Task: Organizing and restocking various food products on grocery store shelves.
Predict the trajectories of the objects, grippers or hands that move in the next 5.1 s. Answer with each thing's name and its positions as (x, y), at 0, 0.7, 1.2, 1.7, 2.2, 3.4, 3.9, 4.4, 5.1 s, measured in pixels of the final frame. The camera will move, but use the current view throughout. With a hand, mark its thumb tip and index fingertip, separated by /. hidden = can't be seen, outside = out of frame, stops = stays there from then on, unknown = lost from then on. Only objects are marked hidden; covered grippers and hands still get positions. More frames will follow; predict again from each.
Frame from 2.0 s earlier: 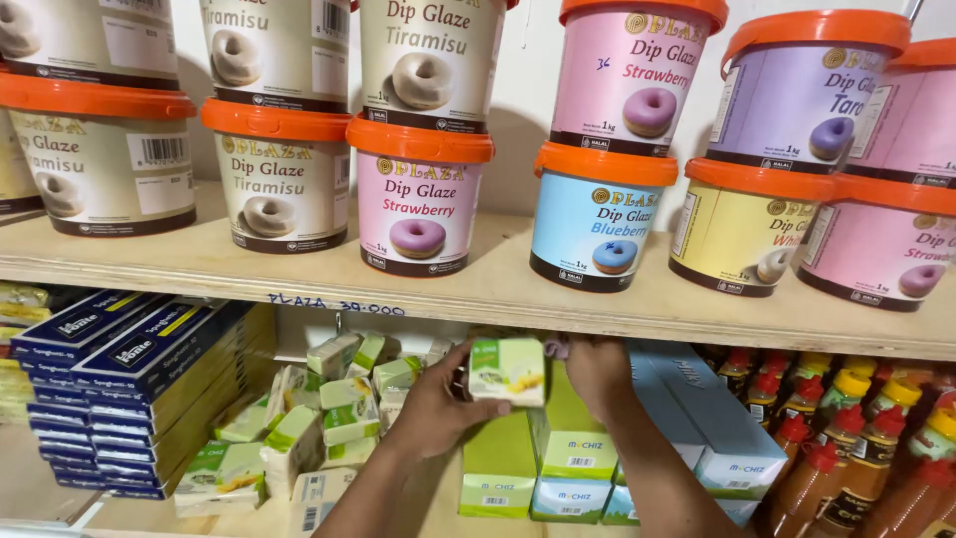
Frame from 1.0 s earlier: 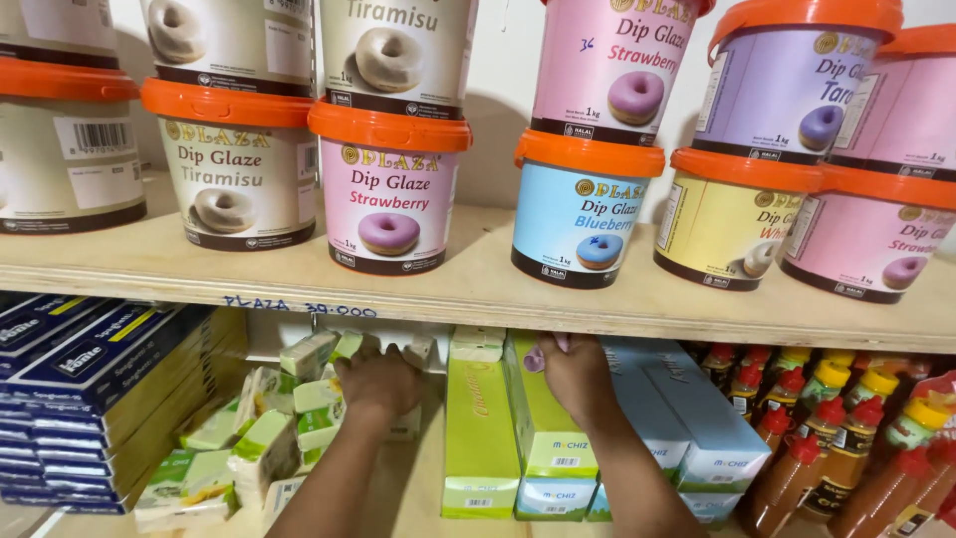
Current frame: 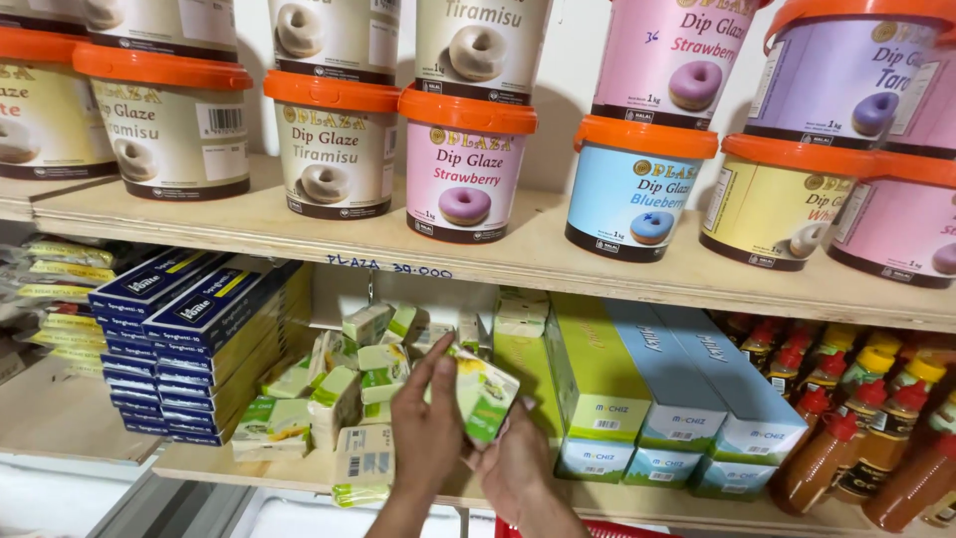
pink cloth: (511, 365) (541, 382) (579, 332) (577, 339) (483, 368) (534, 355) (616, 326) (602, 335) (581, 345)
small green and cream box: (481, 396) (502, 399) (524, 355) (527, 343) stops
small green and cream box: hidden (435, 378) (435, 378) (458, 377) (480, 375) (508, 400) (509, 349) (523, 337) (533, 321)
left hand: (450, 364)/(454, 344) (512, 423)/(483, 360) (506, 373)/(531, 354) (489, 365)/(474, 315) (474, 369)/(488, 351) (522, 422)/(488, 356) (502, 352)/(495, 358) (536, 335)/(491, 325) (549, 418)/(532, 386)
right hand: (515, 399)/(483, 388) (512, 370)/(518, 424) (578, 325)/(585, 333) (574, 332)/(584, 338) (485, 376)/(477, 334) (500, 347)/(507, 349) (591, 313)/(595, 320) (578, 319)/(585, 327) (557, 343)/(564, 340)

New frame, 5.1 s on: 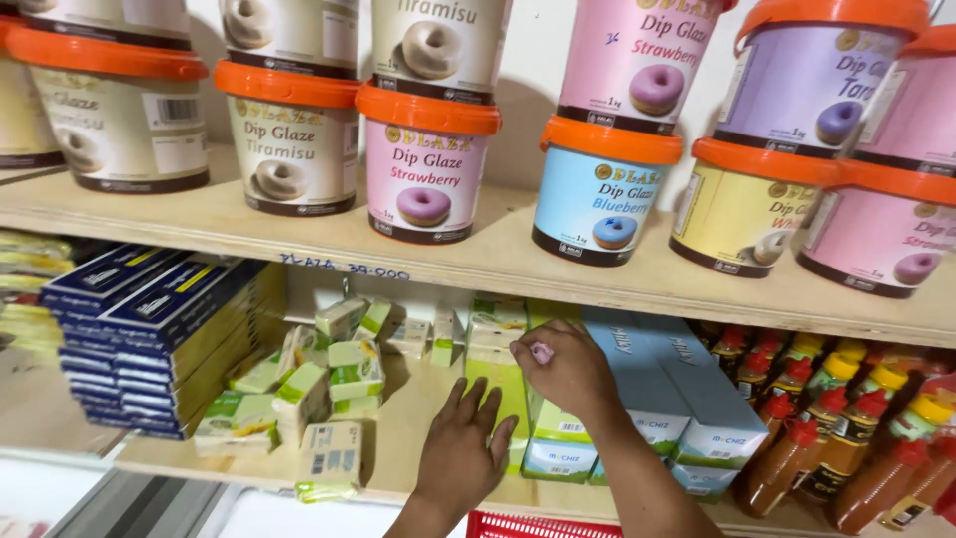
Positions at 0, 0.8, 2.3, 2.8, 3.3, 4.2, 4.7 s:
pink cloth: (541, 353) (542, 350) (474, 409) (545, 376) (550, 339) (497, 361) (511, 338)
small green and cream box: (330, 457) (330, 457) (435, 437) (458, 387) (496, 381) (485, 395) (485, 395)
small green and cream box: (356, 368) (356, 368) (356, 368) (356, 368) (356, 368) (398, 363) (477, 403)
left hand: (508, 425)/(493, 392) (501, 426)/(492, 396) (411, 409)/(406, 400) (417, 364)/(429, 369) (495, 402)/(462, 360) (415, 405)/(397, 347) (486, 465)/(450, 363)
right hand: (516, 350)/(525, 347) (522, 338)/(530, 347) (513, 416)/(483, 390) (555, 371)/(530, 389) (562, 331)/(561, 355) (503, 365)/(509, 350) (516, 347)/(505, 332)

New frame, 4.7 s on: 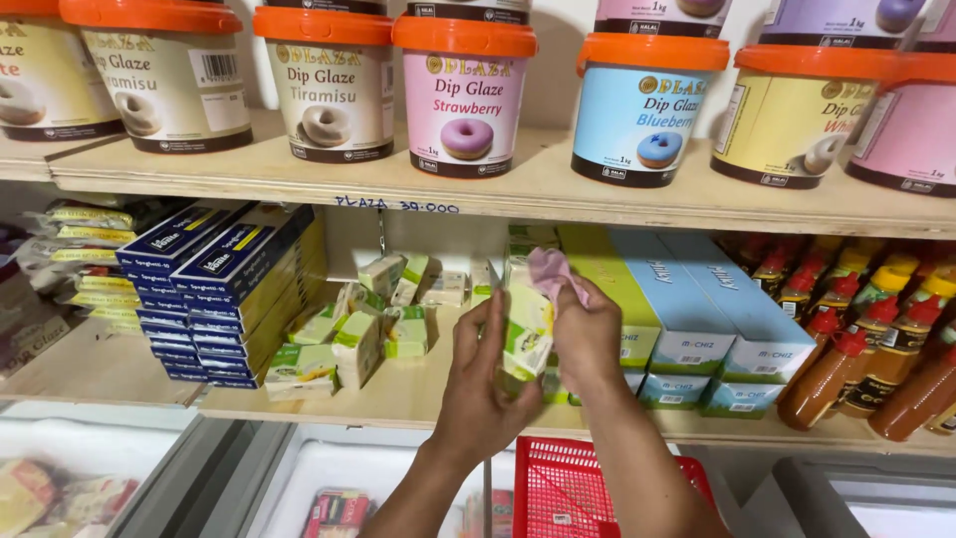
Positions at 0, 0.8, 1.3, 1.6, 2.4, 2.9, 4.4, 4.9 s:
pink cloth: (551, 273) (682, 270) (615, 272) (617, 276) (527, 321) (563, 359) (595, 326) (607, 319)
small green and cream box: (526, 332) (535, 306) (546, 289) stops
small green and cream box: (356, 348) (356, 348) (356, 348) (354, 356) (520, 377) (527, 314) (543, 346) (545, 347)
left hand: (540, 384)/(502, 292) (530, 344)/(550, 301) (537, 321)/(546, 278) (450, 305)/(396, 269) (508, 422)/(532, 406) (506, 353)/(492, 321) (537, 364)/(502, 322) (505, 373)/(465, 330)
right hand: (558, 280)/(544, 268) (710, 264)/(698, 234) (637, 268)/(624, 264) (631, 272)/(626, 266) (542, 325)/(527, 312) (572, 344)/(548, 323) (556, 368)/(596, 297) (602, 347)/(621, 304)

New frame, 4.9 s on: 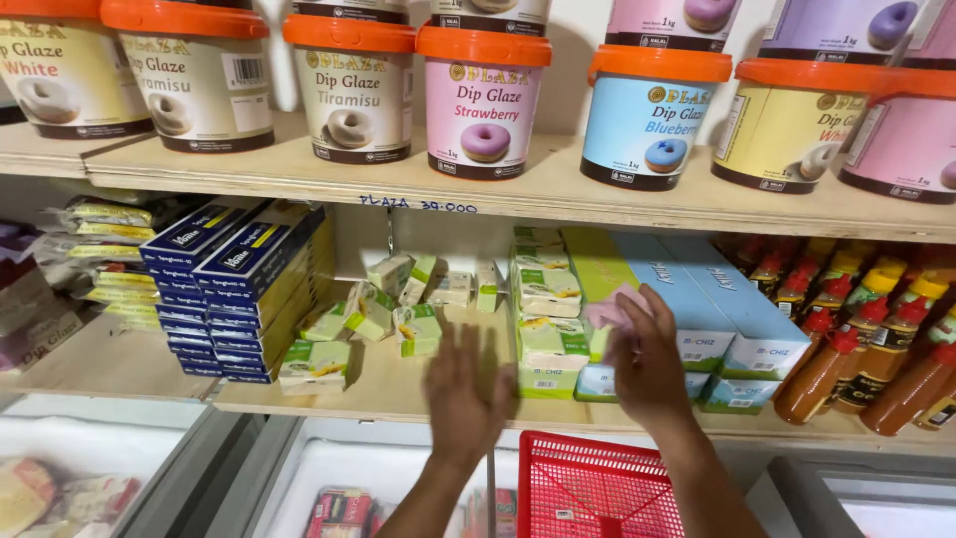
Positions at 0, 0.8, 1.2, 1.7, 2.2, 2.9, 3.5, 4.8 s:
pink cloth: (612, 314) (418, 367) (530, 339) (595, 319) (602, 322) (428, 346) (477, 314) (590, 275)
small green and cream box: (315, 365) (404, 377) (495, 377) (546, 335) (555, 327) (552, 316) stops
small green and cream box: (417, 330) (417, 330) (417, 330) (417, 330) (417, 330) (427, 318) (445, 317) hidden
left hand: (513, 367)/(474, 325) (451, 428)/(384, 365) (526, 409)/(481, 366) (588, 367)/(551, 320) (572, 361)/(530, 314) (439, 372)/(395, 317) (441, 346)/(402, 301) (517, 243)/(515, 230)
right hand: (607, 341)/(626, 300) (429, 370)/(413, 342) (537, 340)/(510, 333) (616, 307)/(606, 291) (620, 311)/(610, 290) (429, 327)/(427, 297) (454, 297)/(425, 290) (581, 267)/(585, 255)

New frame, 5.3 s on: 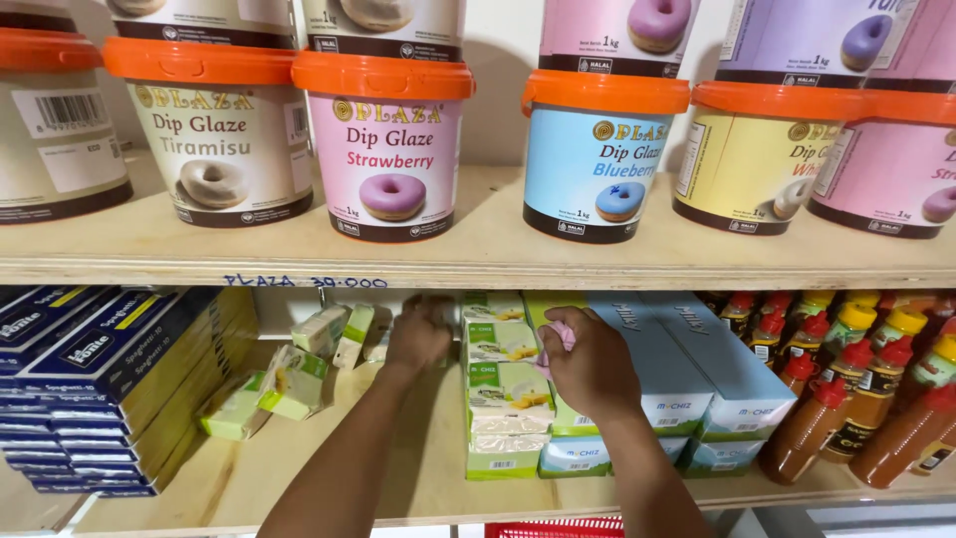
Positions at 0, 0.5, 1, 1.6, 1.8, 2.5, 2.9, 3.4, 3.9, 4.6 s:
pink cloth: (554, 341) (563, 336) (522, 342) (562, 325) (611, 317) (540, 312) (544, 312) (500, 326) (542, 329) (613, 334)
small green and cream box: (420, 350) (406, 355) (454, 400) (522, 391) (535, 344) (500, 306) (494, 309) stops
small green and cream box: (354, 335) (354, 335) (354, 335) (354, 335) (354, 335) (354, 335) (354, 335) (367, 340) (423, 412) (544, 397)
left hand: (446, 321)/(449, 293) (394, 337)/(383, 321) (412, 387)/(431, 361) (474, 377)/(501, 342) (529, 366)/(495, 310) (488, 317)/(463, 300) (468, 307)/(449, 292) (368, 353)/(342, 320) (381, 395)/(389, 335) (554, 406)/(548, 361)
right hand: (544, 331)/(550, 316) (564, 310)/(565, 315) (503, 324)/(485, 324) (561, 319)/(544, 315) (585, 303)/(579, 283) (526, 315)/(531, 298) (524, 315)/(532, 299) (492, 323)/(496, 300) (456, 367)/(417, 363) (609, 324)/(594, 313)

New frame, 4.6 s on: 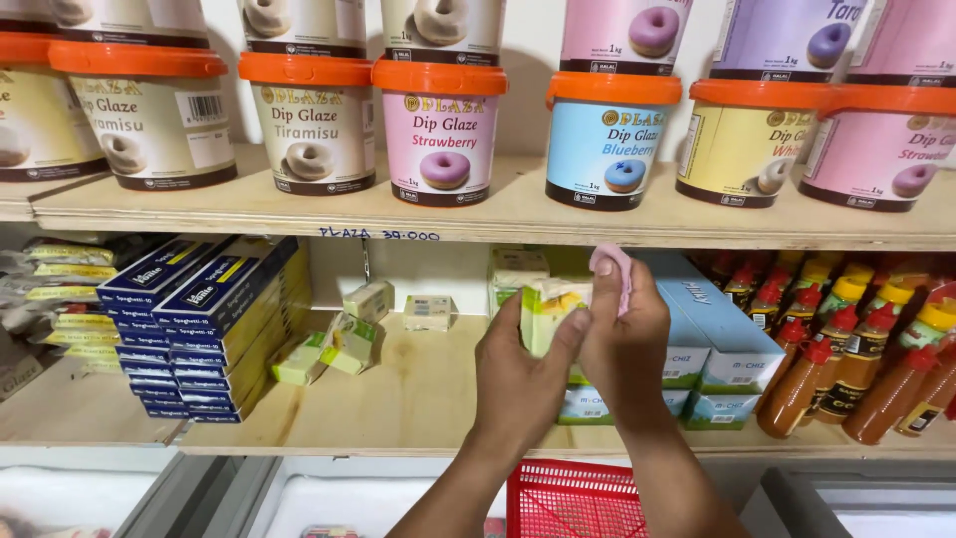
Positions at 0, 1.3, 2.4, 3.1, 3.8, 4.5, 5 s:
pink cloth: (612, 273) (552, 292) (493, 276) (550, 292) (580, 347) (465, 373) (388, 362)
small green and cream box: (556, 317) (527, 292) hidden (522, 286) stops
small green and cream box: (351, 342) (351, 342) (432, 323) (597, 338) (536, 326) stops
small green and cream box: (303, 359) (303, 359) (303, 359) (303, 359) (303, 359) (315, 337) (348, 346)
left hand: (562, 308)/(560, 290) (506, 275)/(494, 283) (462, 367)/(397, 307) (596, 387)/(556, 298) (535, 346)/(519, 294) (321, 353)/(295, 326) (418, 374)/(366, 321)
right hand: (609, 263)/(598, 259) (535, 308)/(535, 287) (503, 246)/(475, 246) (599, 374)/(569, 302) (541, 353)/(557, 313) (468, 396)/(450, 337) (385, 365)/(388, 334)

